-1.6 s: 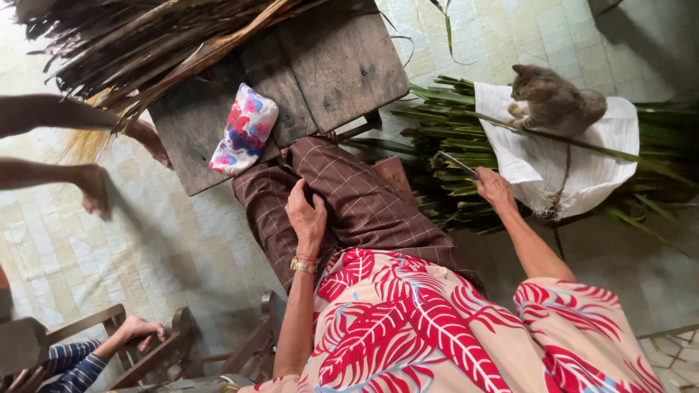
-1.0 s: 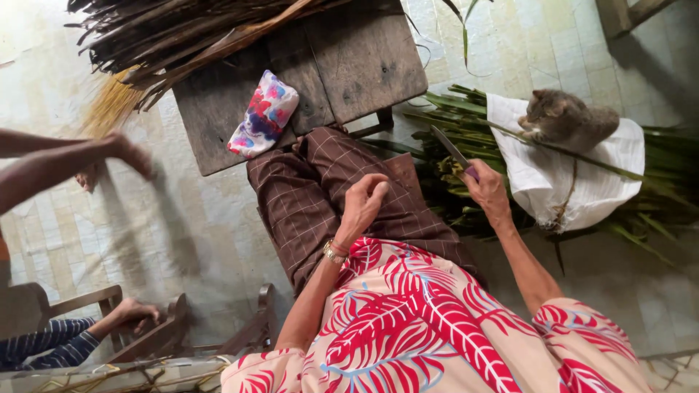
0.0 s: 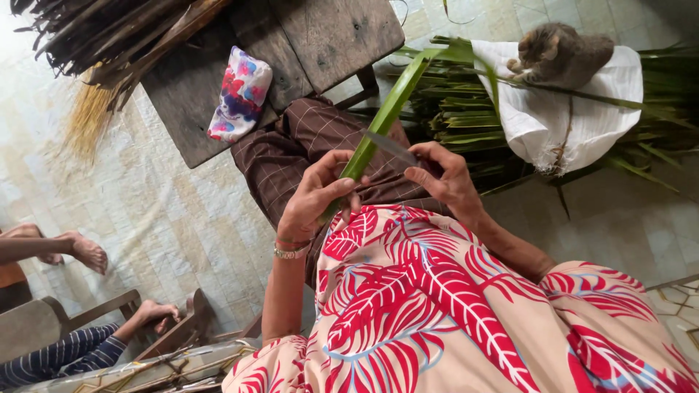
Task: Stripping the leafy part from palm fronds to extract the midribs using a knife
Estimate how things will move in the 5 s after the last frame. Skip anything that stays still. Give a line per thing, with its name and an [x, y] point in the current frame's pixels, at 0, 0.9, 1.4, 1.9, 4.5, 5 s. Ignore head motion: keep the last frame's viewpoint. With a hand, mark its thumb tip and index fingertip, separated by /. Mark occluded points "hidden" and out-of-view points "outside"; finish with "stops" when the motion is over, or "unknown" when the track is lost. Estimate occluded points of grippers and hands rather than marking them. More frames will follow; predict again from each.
knife with purple handle: [411, 157] [384, 155] [407, 154] [405, 144] hidden [440, 135]
green palm leaflet with midrib: [384, 115] [397, 74] [393, 70] [384, 64] [341, 108] [431, 80]
left hand: [351, 181]/[357, 159] [360, 152]/[360, 146] [362, 137]/[359, 132] [355, 131]/[350, 135] [303, 187]/[309, 184] [400, 130]/[401, 126]
right hand: [408, 176]/[408, 157] [387, 167]/[382, 146] [411, 166]/[404, 143] [405, 152]/[396, 131] unknown

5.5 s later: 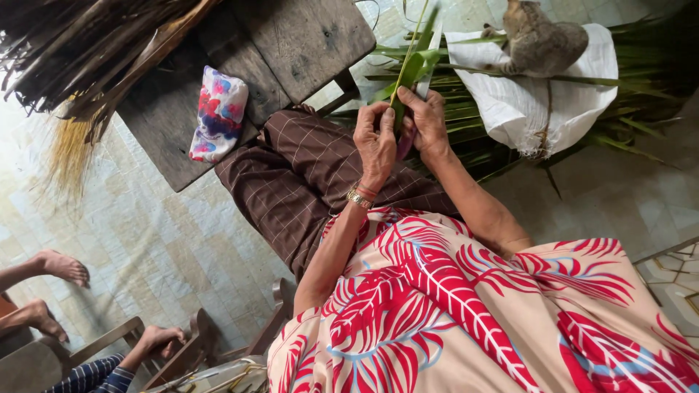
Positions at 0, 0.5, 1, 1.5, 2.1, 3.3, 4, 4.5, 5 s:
knife with purple handle: [418, 104] [401, 96] [402, 96] [402, 96] [379, 121] [370, 116] [384, 124] [374, 130] [370, 130]
green palm leaflet with midrib: [411, 60] [420, 67] [382, 50] [370, 55] [389, 59] [378, 66] [368, 104] [369, 104] [359, 116]
left hand: [390, 108]/[392, 105] [390, 103]/[390, 103] [375, 106]/[377, 102] [360, 104]/[367, 103] [371, 116]/[377, 120] [361, 134]/[364, 128] [343, 169]/[346, 166] [357, 139]/[360, 136] [345, 162]/[348, 159]
right hand: [400, 88]/[402, 99] [381, 88]/[387, 102] [419, 5]/[426, 13] [409, 106]/[405, 90] [380, 126]/[374, 107] [371, 119]/[368, 106] [377, 112]/[372, 101] [371, 127]/[369, 116] [366, 124]/[360, 113]

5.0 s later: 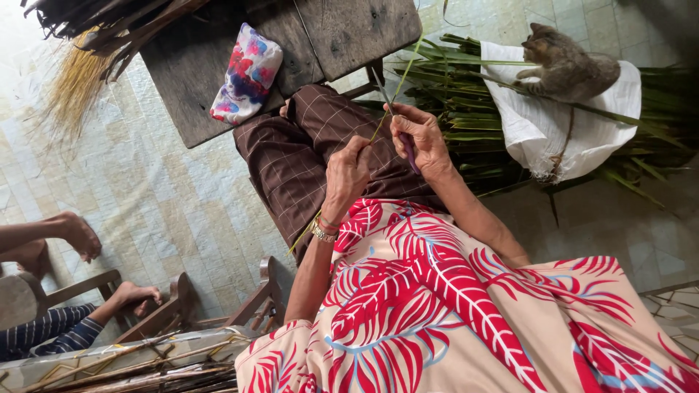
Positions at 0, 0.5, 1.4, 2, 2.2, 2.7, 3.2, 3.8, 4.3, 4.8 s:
knife with purple handle: [396, 123] [417, 112] [414, 119] [411, 117] [402, 118] [430, 103] [416, 117] [414, 118] [446, 96] [477, 81]
green palm leaflet with midrib: [390, 107] [390, 121] [385, 128] [376, 132] [378, 125] [368, 150] [383, 132] [388, 130] [381, 136] [306, 142]
left hand: [369, 150]/[371, 147] [364, 165]/[366, 166] [377, 143]/[378, 142] [374, 142]/[374, 137] [384, 126]/[385, 123] [357, 166]/[359, 164] [381, 140]/[383, 140] [387, 136]/[389, 133] [356, 170]/[359, 171] [289, 177]/[292, 177]
right hand: [394, 117]/[390, 105] [412, 99]/[407, 88] [410, 106]/[404, 96] [404, 105]/[401, 94] [400, 111]/[397, 100] [428, 90]/[423, 80] [411, 105]/[407, 94] [409, 106]/[404, 95] [446, 78]/[440, 66] [488, 57]/[482, 47]

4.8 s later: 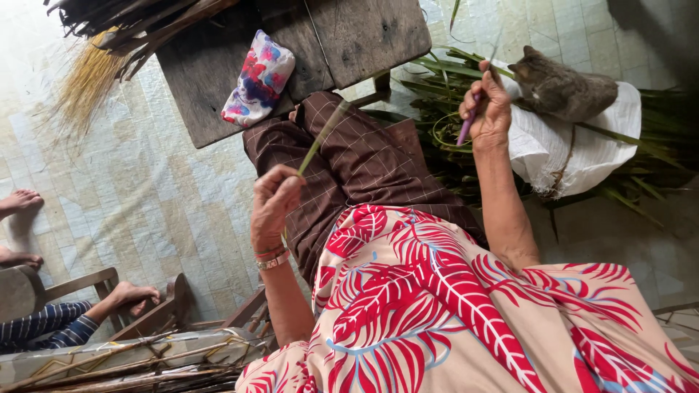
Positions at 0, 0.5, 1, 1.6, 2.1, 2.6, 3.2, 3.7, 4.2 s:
knife with purple handle: [481, 94] [452, 95] [395, 117] [477, 62] [386, 110] [403, 109] [498, 166] [516, 203] [544, 190]
green palm leaflet with midrib: [315, 147] [317, 97] [377, 120] [401, 107] [365, 111] [369, 105] [374, 76] [377, 77] [398, 61]
left hand: [296, 181]/[300, 180] [314, 133]/[316, 129] [387, 123]/[384, 118] [335, 170]/[341, 170] [344, 142]/[348, 144] [347, 137]/[349, 135] [341, 123]/[343, 117] [339, 127]/[340, 125] [345, 130]/[345, 131]
right hand: [492, 71]/[486, 62] [444, 94]/[464, 80] [391, 122]/[388, 107] [471, 52]/[473, 43] [375, 106]/[372, 95] [395, 107]/[394, 100] [492, 164]/[490, 164] [519, 199]/[518, 199] [545, 179]/[534, 193]

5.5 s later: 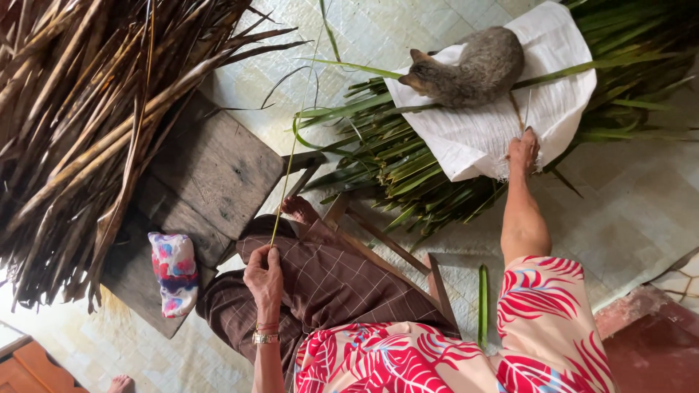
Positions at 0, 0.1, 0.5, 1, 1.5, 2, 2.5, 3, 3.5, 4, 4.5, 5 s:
knife with purple handle: [525, 131] [525, 131] [516, 136] [519, 143] [521, 138] [513, 144] [517, 146] [508, 144] [476, 148] [435, 154] [379, 161] [378, 186]
green palm leaflet with midrib: [286, 180] [287, 180] [284, 174] [283, 175] [280, 180] [275, 191] [266, 194] [265, 191] [245, 230] [247, 201] [237, 186] [237, 186]
floral fabric pouch: [174, 273] [174, 273] [174, 273] [174, 273] [174, 273] [174, 273] [174, 273] [174, 273] [174, 273] [174, 273] [156, 280] [168, 268]
left hand: [273, 251]/[273, 247] [274, 249]/[274, 246] [272, 246]/[272, 243] [270, 244]/[270, 242] [269, 244]/[270, 242] [267, 243]/[265, 240] [254, 247]/[251, 242] [254, 246]/[251, 241] [240, 265]/[235, 261] [236, 254]/[228, 255] [212, 243]/[158, 262] [211, 247]/[165, 250]
right hand: [520, 139]/[527, 125] [519, 138]/[523, 126] [513, 140]/[510, 133] [516, 142]/[518, 139] [517, 146]/[518, 137] [508, 141]/[515, 145] [512, 143]/[511, 150] [508, 141]/[503, 149] [480, 136]/[472, 128] [363, 170]/[349, 164] [376, 167]/[366, 159] [377, 195]/[369, 189]

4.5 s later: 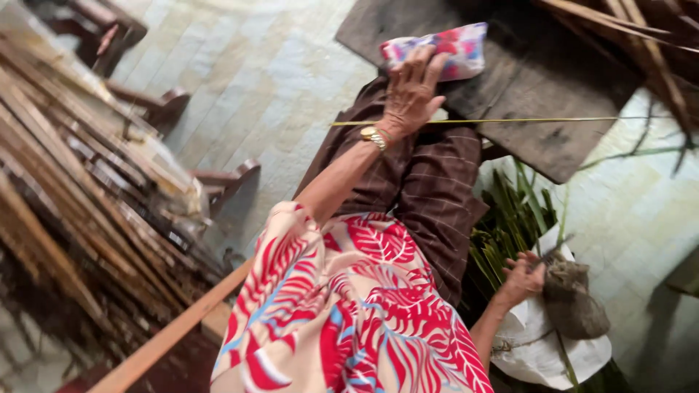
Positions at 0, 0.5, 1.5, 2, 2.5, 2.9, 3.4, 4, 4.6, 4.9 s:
knife with purple handle: [532, 265] [501, 263] [496, 258] [490, 253] [476, 254] [476, 252] [491, 232] [514, 119] [527, 137] [523, 117]
floral fabric pouch: [437, 55] [428, 58] [421, 75] [424, 77] [421, 78] [426, 78] [432, 80] [507, 80] [511, 101] [500, 91]
left hand: [439, 99]/[448, 52] [428, 95]/[431, 44] [416, 91]/[414, 70] [421, 97]/[415, 77] [421, 99]/[414, 73] [429, 97]/[415, 74] [435, 97]/[422, 79] [514, 90]/[500, 80] [511, 113]/[496, 102] [497, 100]/[492, 75]
right hand: [523, 262]/[531, 252] [494, 263]/[496, 254] [487, 263]/[488, 256] [481, 261]/[479, 254] [469, 262]/[471, 257] [470, 260]/[470, 255] [482, 240]/[491, 233] [513, 135]/[524, 117] [542, 126]/[552, 109] [540, 226]/[561, 220]

